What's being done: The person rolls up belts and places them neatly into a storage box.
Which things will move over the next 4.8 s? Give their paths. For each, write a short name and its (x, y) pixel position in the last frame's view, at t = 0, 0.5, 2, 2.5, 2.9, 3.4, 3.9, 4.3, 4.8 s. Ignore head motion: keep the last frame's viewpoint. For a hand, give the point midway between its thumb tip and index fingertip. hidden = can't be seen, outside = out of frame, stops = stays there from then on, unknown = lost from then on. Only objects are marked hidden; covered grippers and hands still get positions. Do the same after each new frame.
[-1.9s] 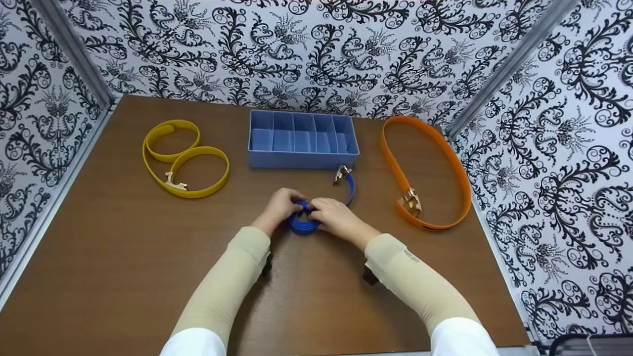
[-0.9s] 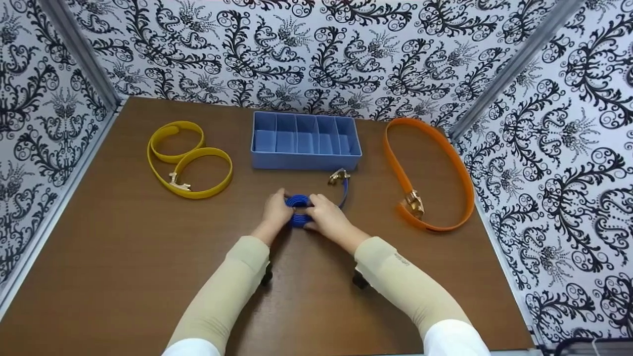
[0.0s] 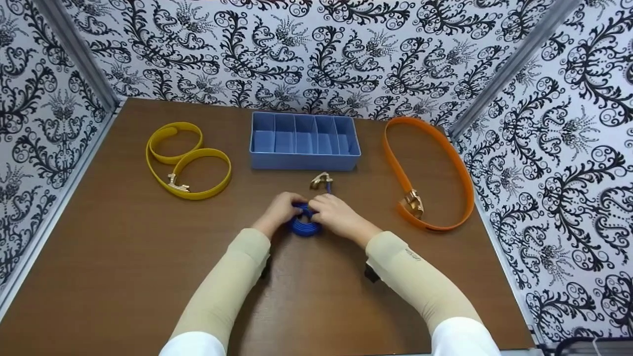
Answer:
blue belt: (305, 220) (301, 219) (307, 219) (306, 221) (305, 221) (301, 220) (304, 219) (305, 217) (299, 203)
left hand: (306, 209) (303, 207) (301, 208) (303, 207) (303, 206) (305, 203) (303, 226) (304, 222) (297, 209)
right hand: (316, 222) (312, 223) (315, 226) (314, 222) (313, 223) (310, 229) (306, 229) (308, 225) (314, 198)

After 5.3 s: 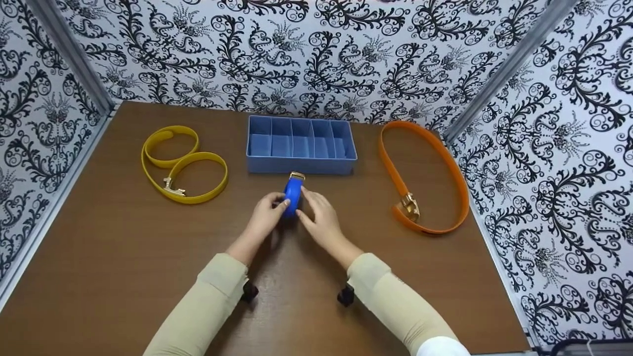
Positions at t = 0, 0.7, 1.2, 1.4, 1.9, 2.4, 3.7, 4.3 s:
blue belt: (293, 195) (279, 161) (262, 141) (261, 138) (262, 135) (263, 139) (258, 141) (257, 134)
left hand: (289, 201) (275, 173) (259, 152) (258, 146) (259, 139) (263, 146) (254, 139) (271, 149)
right hand: (301, 201) (306, 183) (329, 174) (330, 174) unknown

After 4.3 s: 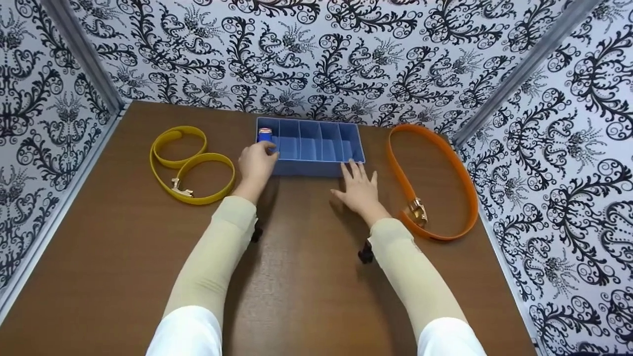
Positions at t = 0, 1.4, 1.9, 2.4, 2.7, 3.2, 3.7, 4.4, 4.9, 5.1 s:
orange belt: (446, 148) (446, 148) (445, 148) (443, 149) (436, 155) (424, 161) (422, 165) (420, 162) stops
left hand: (279, 151) (296, 202) (297, 204) (304, 210) (310, 213) (318, 223) (319, 236) (290, 227) (289, 223) (289, 221)
right hand: (339, 179) (410, 223) (410, 218) (382, 219) (362, 222) (331, 229) (319, 231) (345, 230) (339, 225) (323, 225)

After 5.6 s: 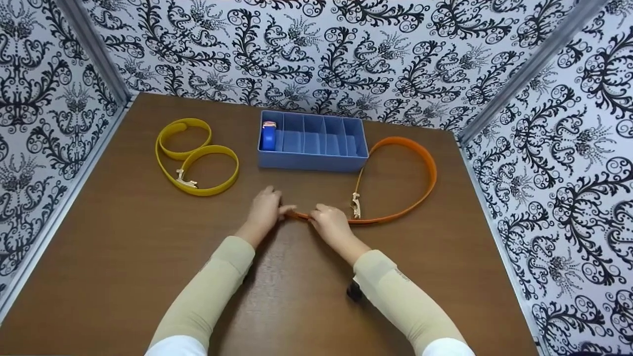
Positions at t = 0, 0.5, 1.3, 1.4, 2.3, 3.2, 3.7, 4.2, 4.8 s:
left hand: (290, 210) (284, 197) (294, 206) (295, 207) (298, 205) (305, 207) (308, 207) (306, 208) (309, 213)

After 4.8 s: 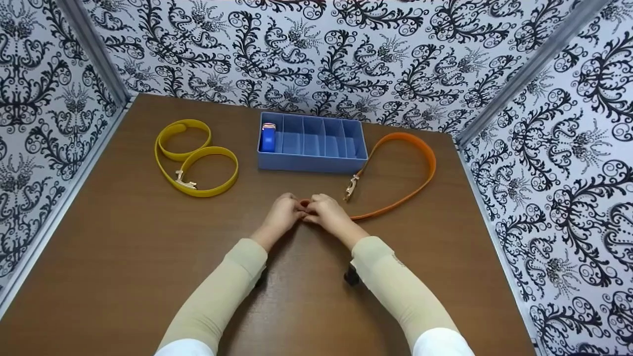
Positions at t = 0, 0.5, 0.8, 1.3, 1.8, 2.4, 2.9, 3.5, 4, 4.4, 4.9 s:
right hand: (306, 220) (313, 211) (313, 214) (313, 218) (326, 210) (319, 216) (317, 216) (307, 220) (308, 220) (321, 218) (316, 223)

